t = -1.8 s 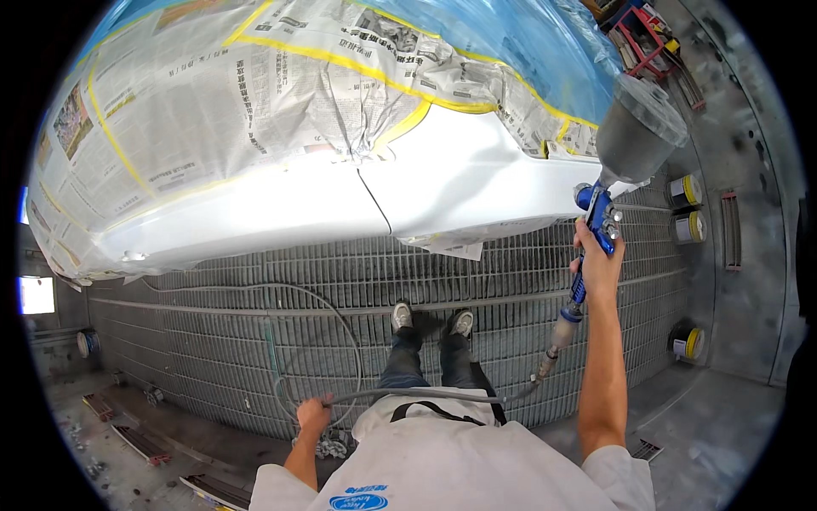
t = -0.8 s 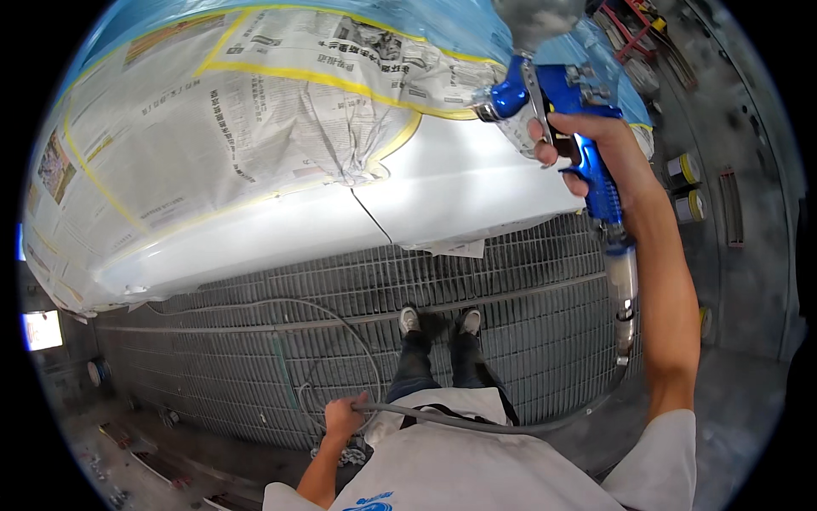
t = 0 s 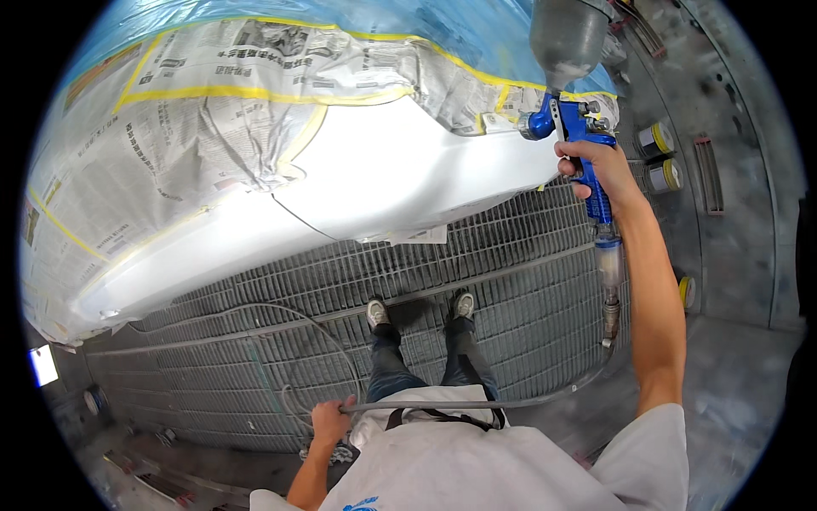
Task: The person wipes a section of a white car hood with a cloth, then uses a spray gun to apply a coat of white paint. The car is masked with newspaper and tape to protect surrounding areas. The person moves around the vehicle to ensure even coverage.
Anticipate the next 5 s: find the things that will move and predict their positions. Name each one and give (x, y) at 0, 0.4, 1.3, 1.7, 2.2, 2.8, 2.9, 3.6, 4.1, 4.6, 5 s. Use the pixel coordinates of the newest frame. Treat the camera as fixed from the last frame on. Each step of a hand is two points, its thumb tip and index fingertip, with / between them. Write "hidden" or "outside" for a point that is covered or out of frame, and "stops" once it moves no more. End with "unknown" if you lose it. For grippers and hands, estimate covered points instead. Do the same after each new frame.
blue spray gun with gray cup: (571, 123) (623, 129) (627, 171) (552, 201) (372, 277) (556, 223) (580, 217) (612, 197) (531, 238) (412, 278) (517, 254)
gray air hose: (364, 406) (431, 401) (455, 381) (396, 418) (348, 441) (403, 411) (414, 407) (435, 389) (414, 417) (371, 427) (385, 389)
left hand: (353, 401)/(343, 413) (421, 395)/(407, 409) (443, 383)/(431, 399) (379, 416)/(375, 431) (327, 444)/(328, 457) (380, 426)/(380, 421) (389, 422)/(388, 418) (426, 402)/(420, 413) (403, 418)/(398, 432) (359, 426)/(356, 438) (373, 384)/(367, 398)
right hand: (566, 144)/(561, 150) (619, 147)/(615, 150) (621, 180)/(621, 189) (550, 221)/(550, 225) (375, 305)/(370, 267) (545, 241)/(543, 241) (570, 232)/(567, 236) (602, 204)/(601, 208) (519, 261)/(523, 242) (409, 303)/(408, 271) (505, 270)/(504, 268)

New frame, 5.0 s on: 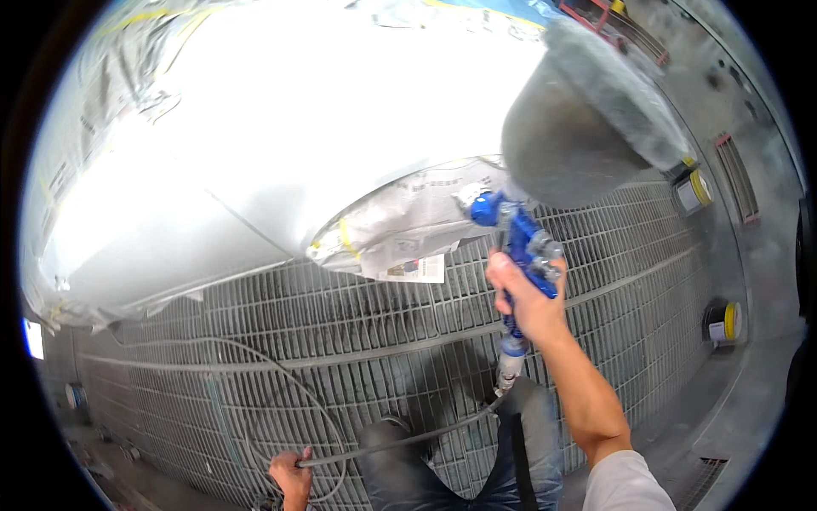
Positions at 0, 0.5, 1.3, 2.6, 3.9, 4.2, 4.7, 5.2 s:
blue spray gun with gray cup: (518, 225) (600, 234) (472, 271) (335, 314) (291, 323) (308, 311) (295, 325) (459, 265)
gray air hose: (325, 460) (339, 385) (314, 399) (359, 422) (328, 421) (329, 424) (297, 419) (284, 412)
left hand: (308, 450)/(296, 466) (325, 387)/(316, 403) (303, 393)/(295, 406) (352, 420)/(343, 429) (323, 417)/(312, 430) (321, 419)/(310, 431) (287, 414)/(282, 426) (262, 396)/(263, 415)
right hand: (497, 256)/(497, 258) (583, 238)/(580, 240) (454, 293)/(457, 287) (355, 329)/(331, 305) (321, 338)/(290, 314) (337, 336)/(314, 305) (311, 346)/(298, 314) (438, 288)/(436, 283)

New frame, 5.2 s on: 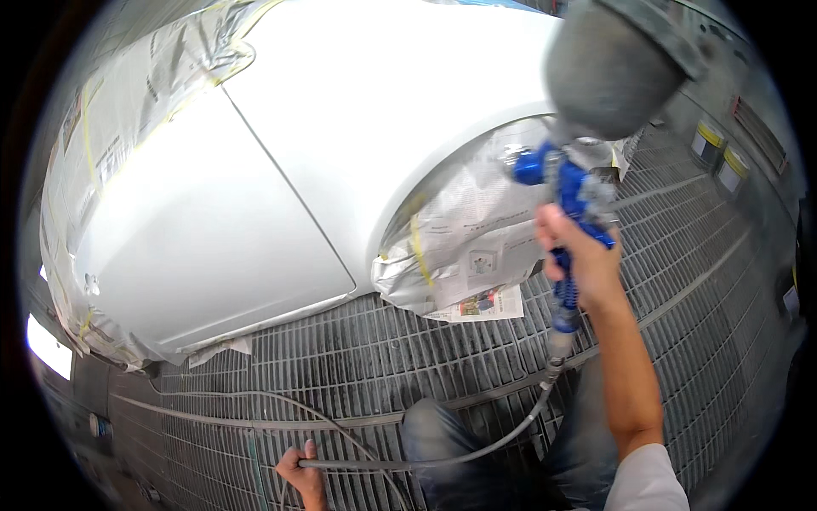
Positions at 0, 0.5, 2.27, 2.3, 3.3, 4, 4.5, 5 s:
blue spray gun with gray cup: (564, 176) (661, 218) (688, 67) (686, 62) outside outside outside outside
gray air hose: (334, 464) (445, 422) (664, 365) (668, 367) (751, 360) (765, 160) (740, 102) (707, 59)
left hand: (306, 442)/(305, 466) (435, 417)/(432, 413) (634, 342)/(656, 383) (638, 342)/(658, 384) (761, 385)/(753, 414) (777, 168)/(784, 178) (745, 107)/(755, 114) (711, 64)/(722, 67)
right hand: (549, 210)/(542, 217) (651, 232)/(647, 218) (695, 76)/(693, 80) (695, 71)/(691, 75) outside outside outside outside

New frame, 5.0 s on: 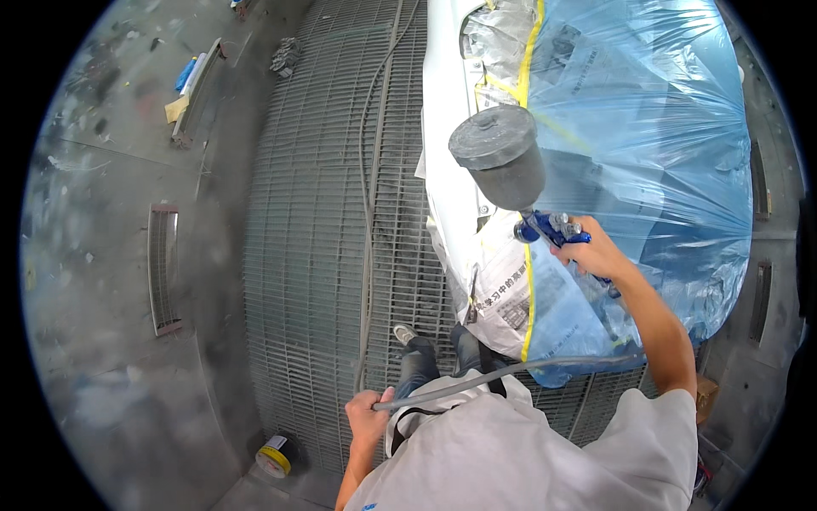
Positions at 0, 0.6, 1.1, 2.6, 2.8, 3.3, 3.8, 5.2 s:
blue spray gun with gray cup: (546, 226) (526, 118) (517, 42) outside outside (577, 12) (615, 133) outside
gray air hose: (405, 402) (411, 390) (395, 376) (399, 301) (390, 304) (334, 351) (224, 328) (185, 118)
left hand: (392, 390)/(378, 406) (399, 387)/(391, 402) (382, 392)/(382, 405) (397, 331)/(386, 341) (390, 334)/(379, 344) (305, 356)/(300, 375) (192, 316)/(200, 336) (166, 117)/(164, 130)
right hand: (561, 251)/(549, 234) (540, 140)/(536, 134) (526, 62)/(530, 65) outside outside (591, 38)/(572, 22) (585, 192)/(598, 145) outside

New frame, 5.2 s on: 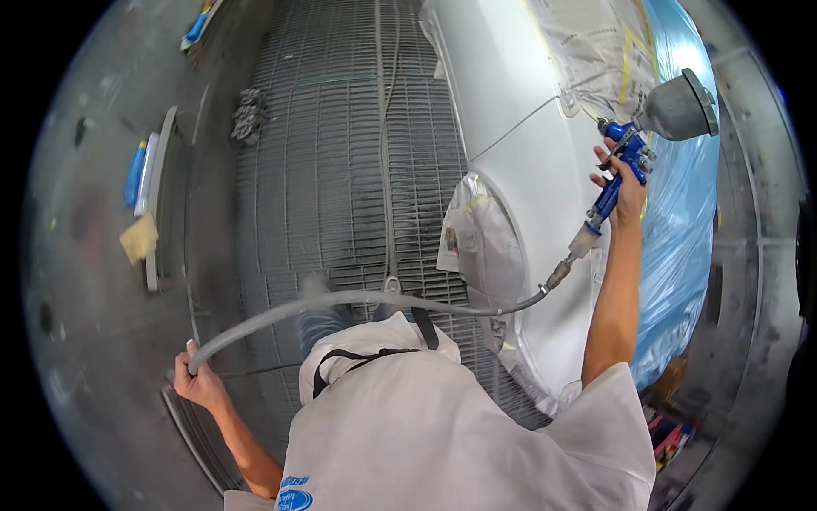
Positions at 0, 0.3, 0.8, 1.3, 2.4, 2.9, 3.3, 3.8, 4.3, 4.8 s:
blue spray gun with gray cup: (629, 144) (578, 249) (455, 421) (422, 461) (426, 328) (449, 214) (474, 268) (460, 334) (458, 264) (430, 173)
gray air hose: (227, 336) (228, 244) (247, 183) (263, 201) (286, 167) (290, 167) (299, 180) (309, 205) (302, 185) (284, 149)
left hand: (189, 341)/(200, 365) (198, 228)/(196, 251) (246, 147)/(230, 160) (265, 168)/(245, 179) (282, 153)/(263, 151) (270, 152)/(259, 150) (279, 164)/(268, 162) (299, 189)/(283, 184) (294, 174)/(280, 172) (269, 141)/(260, 140)
right hand: (615, 160)/(616, 143) (559, 257)/(568, 248) (430, 413)/(455, 411) (406, 453)/(418, 447) (422, 325)/(460, 339) (424, 226)/(463, 219) (452, 266)/(487, 275) (443, 322)/(469, 342) (434, 255)/(464, 267) (411, 185)/(443, 173)

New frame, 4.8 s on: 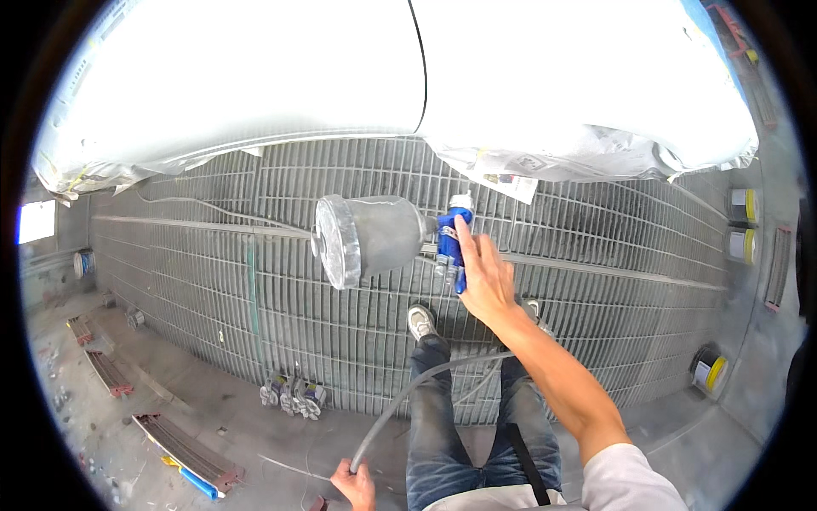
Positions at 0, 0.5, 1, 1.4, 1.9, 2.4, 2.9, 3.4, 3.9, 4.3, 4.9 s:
blue spray gun with gray cup: (449, 239) (443, 252) (629, 342) (589, 341) (257, 367) (171, 281) (147, 271) (154, 263) (141, 236) (159, 216) (128, 245)
gray air hose: (369, 437) (367, 426) (405, 452) (357, 473) (222, 463) (106, 352) (89, 297) (106, 285) (101, 291) (102, 276) (97, 282)
left hand: (359, 459)/(358, 472) (357, 457)/(349, 456) (386, 450)/(382, 466) (343, 461)/(342, 472) (204, 440)/(210, 449) (101, 327)/(108, 339) (85, 273)/(89, 285) (93, 272)/(97, 284) (92, 275)/(96, 286) (92, 271)/(96, 281) (87, 267)/(90, 279)
right hand: (462, 272)/(461, 220) (457, 290)/(457, 239) (604, 356)/(610, 337) (556, 364)/(573, 332) (262, 387)/(261, 361) (168, 296)/(176, 279) (141, 282)/(153, 272) (150, 264)/(159, 258) (136, 242)/(140, 235) (157, 222)/(159, 219) (123, 253)/(127, 246)

